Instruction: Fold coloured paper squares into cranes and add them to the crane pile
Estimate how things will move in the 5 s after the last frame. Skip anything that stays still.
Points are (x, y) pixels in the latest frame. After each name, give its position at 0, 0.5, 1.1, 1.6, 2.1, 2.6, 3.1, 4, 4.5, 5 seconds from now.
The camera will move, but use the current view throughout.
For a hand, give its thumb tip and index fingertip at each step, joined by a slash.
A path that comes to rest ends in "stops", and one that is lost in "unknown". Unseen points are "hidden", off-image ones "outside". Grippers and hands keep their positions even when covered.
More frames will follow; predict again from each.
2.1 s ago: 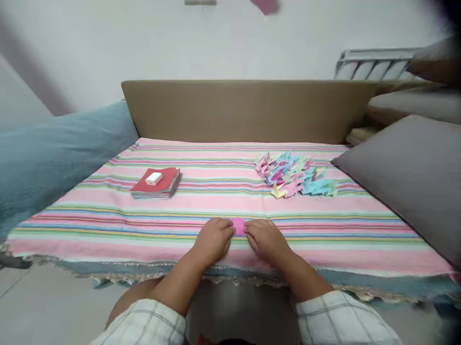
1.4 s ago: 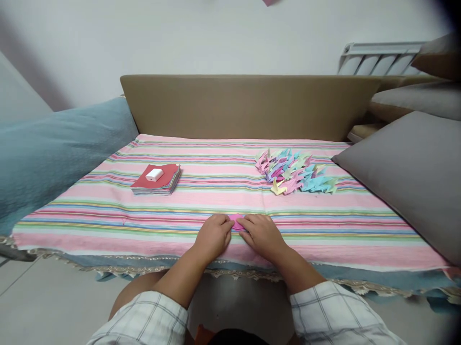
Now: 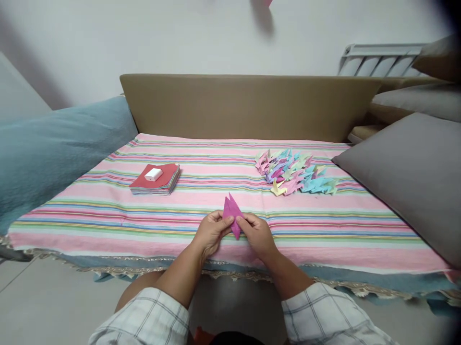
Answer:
left hand: (234, 217)/(229, 218) (237, 222)/(227, 218) (232, 228)/(228, 208) (231, 230)/(237, 229) (231, 231)/(232, 230) (230, 226)/(228, 226) (229, 225)/(233, 220) (227, 225)/(233, 224) (229, 223)/(231, 223) (227, 226)/(236, 227)
right hand: (238, 217)/(232, 219) (236, 219)/(235, 216) (241, 214)/(246, 212) (242, 220)/(242, 217) (238, 230)/(237, 227) (237, 227)/(238, 229) (238, 225)/(237, 225) (240, 220)/(237, 219) (239, 222)/(237, 220) (243, 228)/(236, 228)

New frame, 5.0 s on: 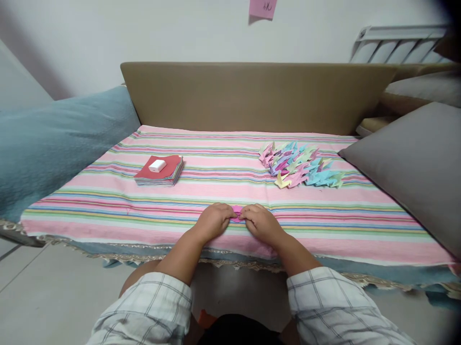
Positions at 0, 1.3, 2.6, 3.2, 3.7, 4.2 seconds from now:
right hand: (246, 219)/(238, 220) (241, 217)/(240, 210) (241, 217)/(237, 216) (242, 220)/(238, 218) (246, 223)/(239, 223) (250, 226)/(241, 223)

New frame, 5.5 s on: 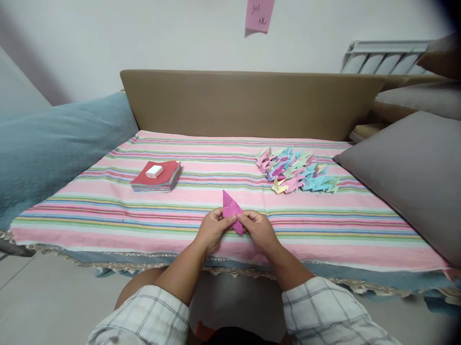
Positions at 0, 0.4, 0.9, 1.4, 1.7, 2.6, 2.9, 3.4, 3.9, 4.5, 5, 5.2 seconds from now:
magenta folded origami paper: (232, 211) (231, 214) (232, 218) (232, 216) (232, 214) (235, 211) (233, 212) (233, 212) (233, 213) (235, 214) (238, 224) (233, 222)
left hand: (237, 217)/(234, 213) (236, 217)/(236, 217) (238, 220)/(239, 220) (236, 222)/(227, 217) (235, 219)/(221, 214) (235, 218)/(235, 218) (232, 215)/(232, 217) (234, 215)/(231, 217) (236, 217)/(231, 219) (237, 218)/(232, 218) (238, 232)/(233, 216) (230, 225)/(225, 212)
right hand: (238, 215)/(236, 221) (236, 219)/(235, 219) (237, 222)/(237, 223) (237, 221)/(236, 222) (238, 218)/(235, 223) (238, 218)/(233, 217) (237, 220)/(232, 215) (235, 220)/(236, 214) (237, 219)/(235, 217) (238, 215)/(241, 206) (241, 214)/(244, 214) (241, 214)/(243, 213)

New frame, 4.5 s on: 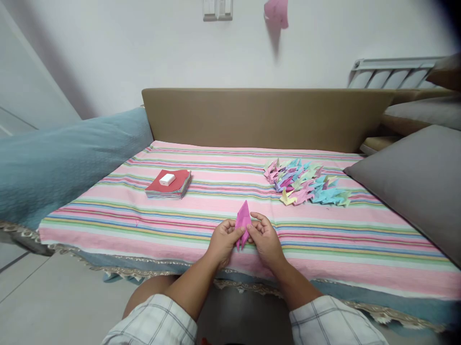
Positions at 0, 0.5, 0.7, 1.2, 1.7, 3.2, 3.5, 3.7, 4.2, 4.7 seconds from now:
magenta folded origami paper: (243, 223) (247, 233) (242, 231) stops
left hand: (247, 227)/(240, 227) (247, 241)/(242, 225) (239, 234)/(234, 220) (229, 229)/(234, 221) (244, 255)/(246, 236) (243, 260)/(244, 236) (242, 260)/(244, 235) (241, 262)/(244, 237) (239, 260)/(243, 236) (227, 230)/(230, 229)
right hand: (247, 224)/(250, 215) (250, 223)/(253, 224) (250, 223)/(252, 223) (249, 226)/(248, 225) (248, 227)/(242, 225) (242, 224)/(242, 227) (243, 224)/(244, 226) (246, 223)/(244, 222) (248, 232)/(241, 229) (247, 231)/(241, 229)

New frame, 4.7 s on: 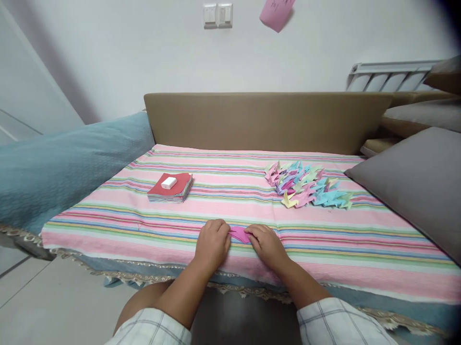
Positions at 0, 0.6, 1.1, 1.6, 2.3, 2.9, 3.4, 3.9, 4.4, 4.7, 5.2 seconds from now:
left hand: (229, 234)/(231, 232) (232, 239)/(245, 235) (238, 233)/(241, 234) (242, 242)/(246, 237) (242, 236)/(239, 241) (241, 236)/(239, 230) (242, 236)/(245, 233) (239, 235)/(247, 236) (236, 240)/(245, 242) (233, 237)/(237, 235) (236, 231)/(236, 233)
right hand: (249, 234)/(243, 232) (251, 236)/(243, 235) (251, 234)/(246, 232) (250, 244)/(246, 238) (249, 236)/(250, 241) (251, 236)/(252, 234) (253, 237)/(248, 234) (253, 238)/(247, 238) (257, 243)/(246, 240) (250, 245)/(248, 242) (245, 237)/(247, 236)

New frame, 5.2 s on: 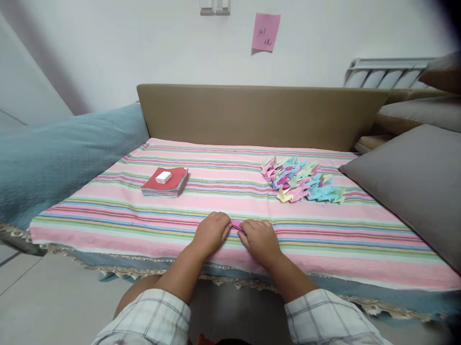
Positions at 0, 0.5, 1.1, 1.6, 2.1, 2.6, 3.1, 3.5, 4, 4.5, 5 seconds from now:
left hand: (231, 225)/(231, 227) (239, 221)/(236, 222) (236, 231)/(237, 216) (235, 242)/(241, 234) (232, 241)/(238, 236) (235, 234)/(235, 235) (234, 231)/(237, 232) (235, 236)/(239, 234) (239, 235)/(237, 235) (235, 231)/(234, 237) (237, 231)/(237, 226)
right hand: (240, 231)/(241, 231) (240, 221)/(239, 224) (243, 223)/(245, 220) (248, 224)/(244, 224) (244, 230)/(238, 230) (245, 229)/(238, 230) (243, 229)/(240, 230) (243, 230)/(240, 231) (246, 235)/(241, 232) (243, 231)/(243, 235) (243, 230)/(239, 228)

